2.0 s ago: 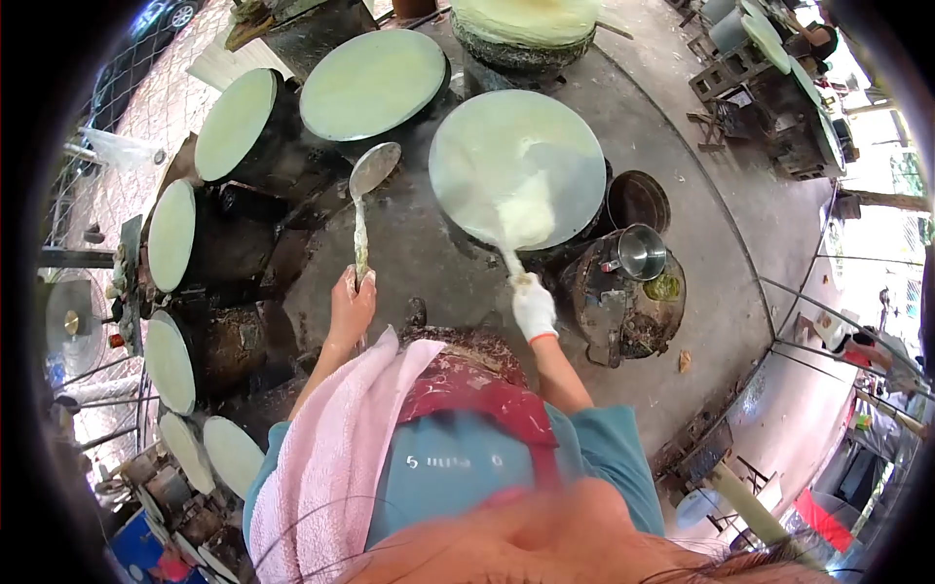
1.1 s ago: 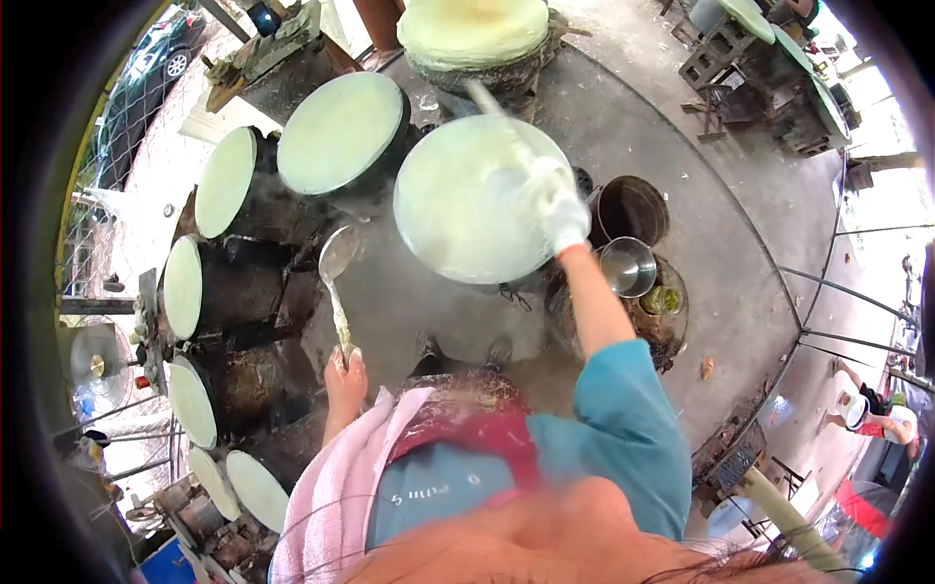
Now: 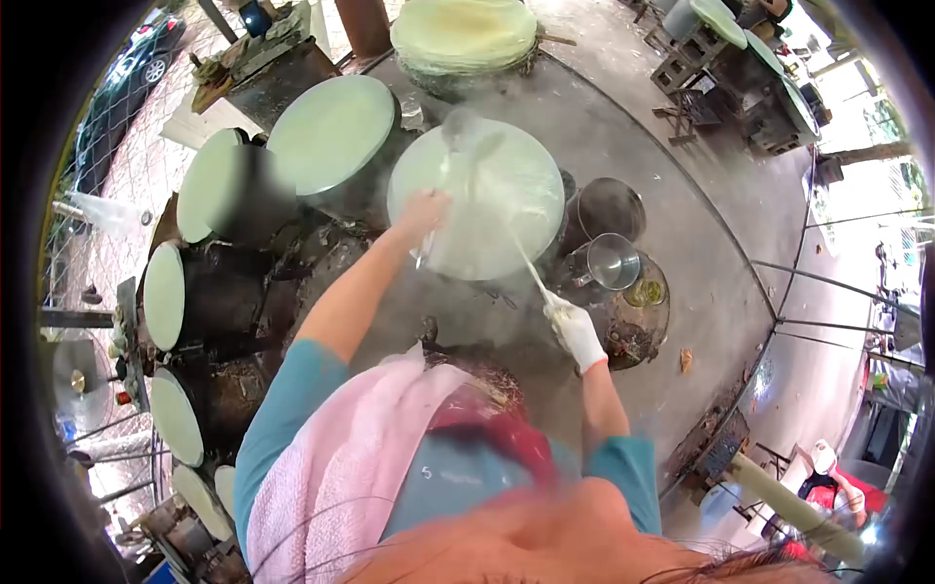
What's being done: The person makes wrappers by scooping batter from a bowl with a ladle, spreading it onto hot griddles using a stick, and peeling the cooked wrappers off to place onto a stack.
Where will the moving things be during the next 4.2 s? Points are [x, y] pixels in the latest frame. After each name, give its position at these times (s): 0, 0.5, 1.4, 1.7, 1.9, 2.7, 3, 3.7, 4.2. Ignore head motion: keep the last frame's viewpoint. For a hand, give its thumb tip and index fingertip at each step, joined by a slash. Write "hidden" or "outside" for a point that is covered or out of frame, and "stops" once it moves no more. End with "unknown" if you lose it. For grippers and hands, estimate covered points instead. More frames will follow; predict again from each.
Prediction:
metal ladle: [444, 178] [433, 234] [270, 369] [227, 425] [211, 451] [206, 521] [213, 536] [246, 567] [286, 579]
long flat spreading stick: [529, 266] [492, 276] [600, 418] [371, 490] [235, 459] [110, 395] [135, 385] [125, 464] [176, 564]
thin round cooked wrapper: [175, 416] [175, 416] [175, 416] [175, 416] [175, 416] [175, 416] [175, 416] [176, 417] [204, 503]
left hand: [445, 203]/[444, 210] [443, 241]/[442, 247] [269, 385]/[281, 387] [232, 437]/[238, 435] [218, 458]/[222, 459] [214, 529]/[211, 522] [220, 543]/[214, 534] [250, 570]/[244, 562] [288, 577]/[283, 571]
right hand: [551, 309]/[545, 299] [490, 306]/[491, 299] [677, 527]/[665, 522] outside outside [141, 415]/[143, 414] [151, 389]/[151, 384] [134, 444]/[131, 442] [157, 537]/[156, 539]

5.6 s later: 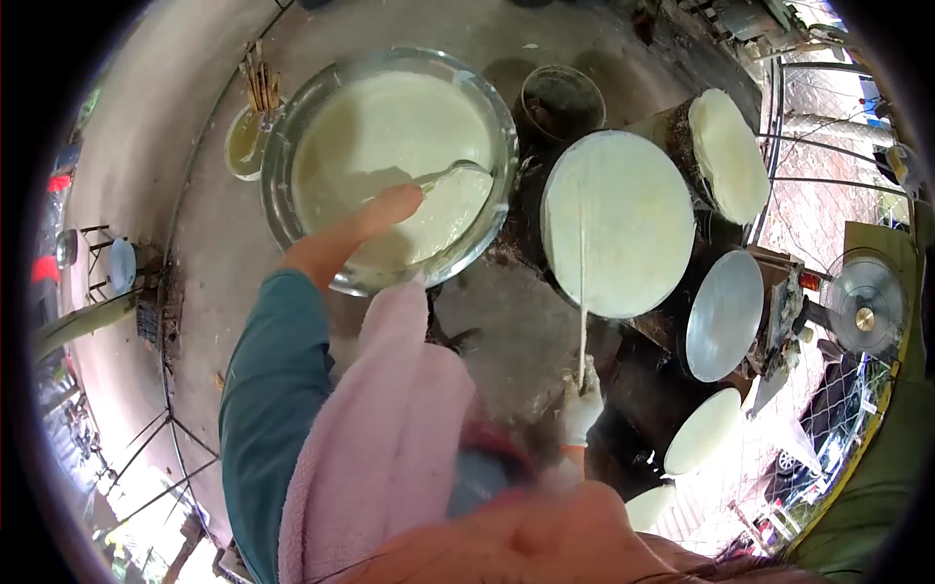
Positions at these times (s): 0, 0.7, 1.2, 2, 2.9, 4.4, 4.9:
metal ladle: [431, 182] [402, 355] [303, 304] [757, 386] [771, 305] [706, 313] [712, 303]
long flat spreading stick: [583, 299] [458, 373] [608, 380] [716, 417] [745, 363] [753, 324] [744, 328]
left hand: [416, 198]/[415, 193] [390, 350]/[391, 368] [313, 310]/[316, 333] [752, 387]/[741, 397] [756, 326]/[753, 317] [688, 349]/[683, 350] [702, 329]/[691, 326]
right hand: [566, 374]/[589, 358] [479, 445]/[479, 428] [560, 437]/[581, 421] [679, 446]/[684, 439] [720, 385]/[715, 381] [746, 362]/[742, 354] [745, 366]/[741, 357]

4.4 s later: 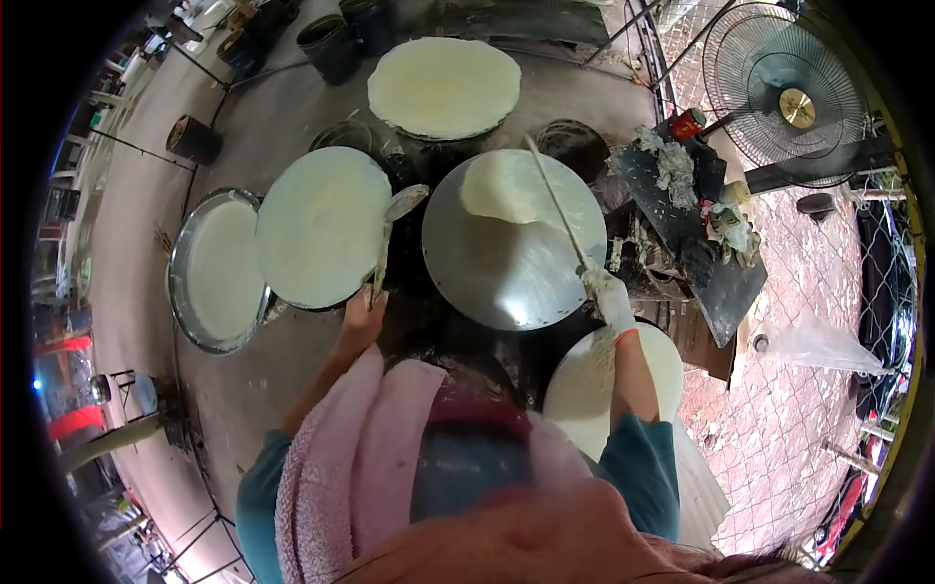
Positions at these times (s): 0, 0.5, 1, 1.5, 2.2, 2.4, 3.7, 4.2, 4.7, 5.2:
metal ladle: [384, 248] [381, 234] [411, 239] [388, 280] [304, 260] [323, 270] [378, 292] [431, 290] [517, 224] [460, 259]
long flat spreading stick: [562, 219] [520, 232] [508, 242] [480, 279] [439, 283] [508, 287] [558, 267] [550, 330] [545, 334] [481, 281]
left hand: [382, 297]/[378, 302] [381, 268]/[374, 271] [393, 268]/[384, 265] [365, 315]/[361, 310] [304, 310]/[304, 313] [324, 323]/[323, 326] [376, 349]/[373, 358] [427, 329]/[418, 341] [506, 240]/[498, 247] [465, 269]/[461, 277]
right hand: [587, 274]/[581, 268] [565, 280]/[558, 271] [557, 291]/[552, 284] [461, 331]/[456, 330] [432, 322]/[438, 324] [493, 341]/[497, 346] [547, 333]/[566, 318] [536, 371]/[530, 375] [509, 387]/[517, 377] [445, 334]/[449, 325]

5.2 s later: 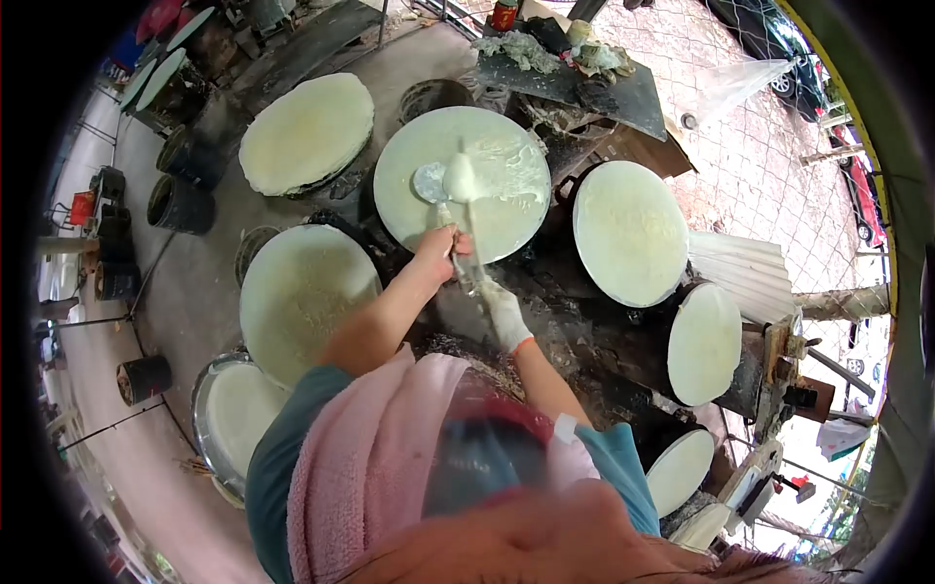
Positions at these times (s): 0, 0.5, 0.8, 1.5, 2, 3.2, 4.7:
metal ladle: [444, 219] [466, 188] [657, 298] [745, 340] [760, 330] [740, 380] [725, 304]
long flat spreading stick: [470, 226] [517, 248] [693, 373] [781, 359] [785, 478] [727, 447] [723, 358]
thin round cooked wrapper: [704, 343] [704, 343] [704, 343] [718, 349] [723, 465] [676, 472] [676, 472]
left hand: [454, 223]/[457, 230] [442, 192]/[456, 201] [634, 311]/[633, 329] [739, 338]/[737, 352] [755, 322]/[752, 335] [734, 387]/[728, 384] [713, 328]/[708, 328]
right hand: [481, 287]/[476, 280] [532, 317]/[533, 308] [670, 402]/[678, 399] [746, 385]/[755, 385] [750, 500]/[753, 497] [697, 478]/[695, 478] [715, 394]/[709, 389]

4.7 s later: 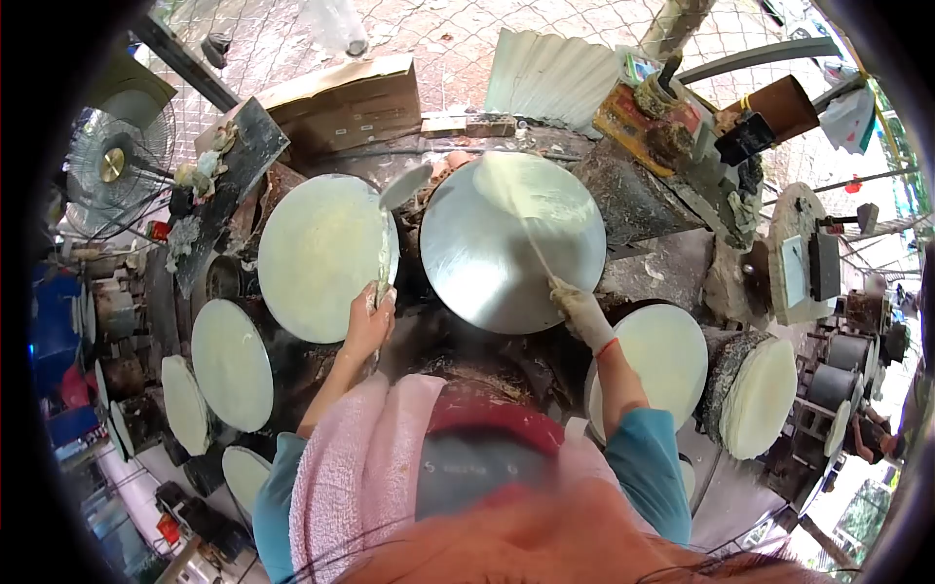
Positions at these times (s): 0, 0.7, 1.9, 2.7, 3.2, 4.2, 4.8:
metal ladle: [384, 245] [377, 275] [343, 281] [369, 316] [400, 330] [435, 324] [508, 228]
long flat spreading stick: [530, 241] [552, 232] [427, 256] [516, 304] [541, 307] [589, 316] [543, 315]
left hand: [391, 292]/[392, 296] [386, 306]/[380, 314] [339, 331]/[339, 322] [378, 362]/[377, 366] [416, 375]/[414, 381] [447, 362]/[444, 373] [506, 246]/[500, 255]
right hand: [558, 296]/[552, 291] [581, 259]/[574, 252] [422, 297]/[414, 306] [512, 342]/[514, 339] [554, 354]/[563, 346] [581, 353]/[574, 350] [554, 382]/[560, 368]

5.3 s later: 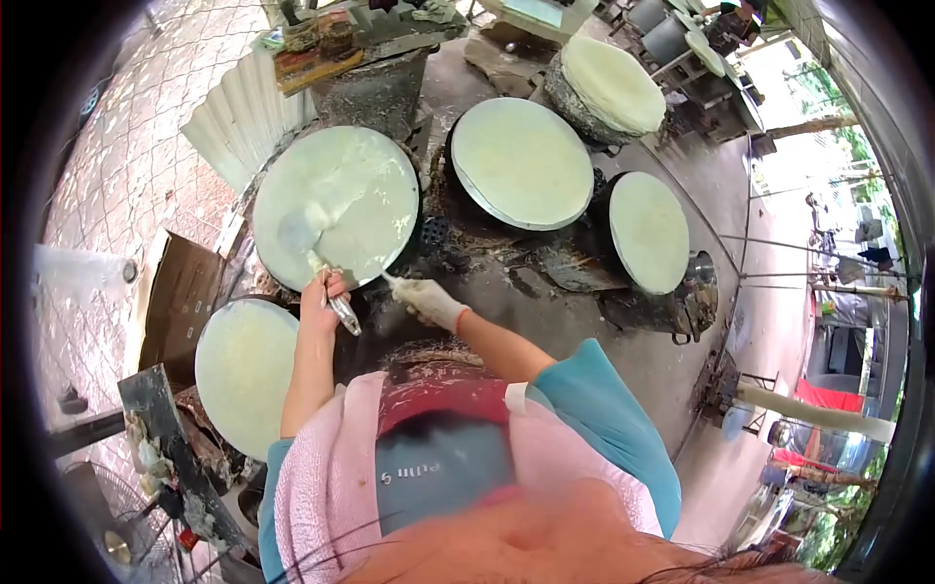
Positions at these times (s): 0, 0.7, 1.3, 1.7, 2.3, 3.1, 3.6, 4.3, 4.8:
metal ladle: [318, 266] [337, 265] [359, 234] [463, 242] [555, 320] [587, 543] [583, 522] [671, 561] outside
long flat spreading stick: [365, 260] [433, 133] [567, 19] [707, 53] [674, 224] [540, 489] [571, 500] [630, 515] [561, 457]
thin round cooked wrapper: [523, 162] [526, 160] [586, 86] [633, 59] [623, 85] hidden hidden hidden hidden
thin round cooked wrapper: hidden hidden [591, 85] [636, 61] hidden hidden hidden hidden hidden
left hand: [329, 265]/[330, 272] [330, 289]/[349, 278] [361, 258]/[380, 258] [471, 265]/[485, 259] [568, 346]/[581, 336] [597, 538]/[599, 534] [586, 517]/[589, 511] [674, 559]/[675, 555] outside/[644, 576]
right hand: [398, 289]/[394, 296] [473, 190]/[493, 155] [597, 46]/[592, 32] [689, 59]/[689, 58] [667, 105]/[666, 102] [593, 448]/[575, 449] [608, 469]/[591, 467] [651, 462]/[639, 470] [613, 422]/[597, 417]

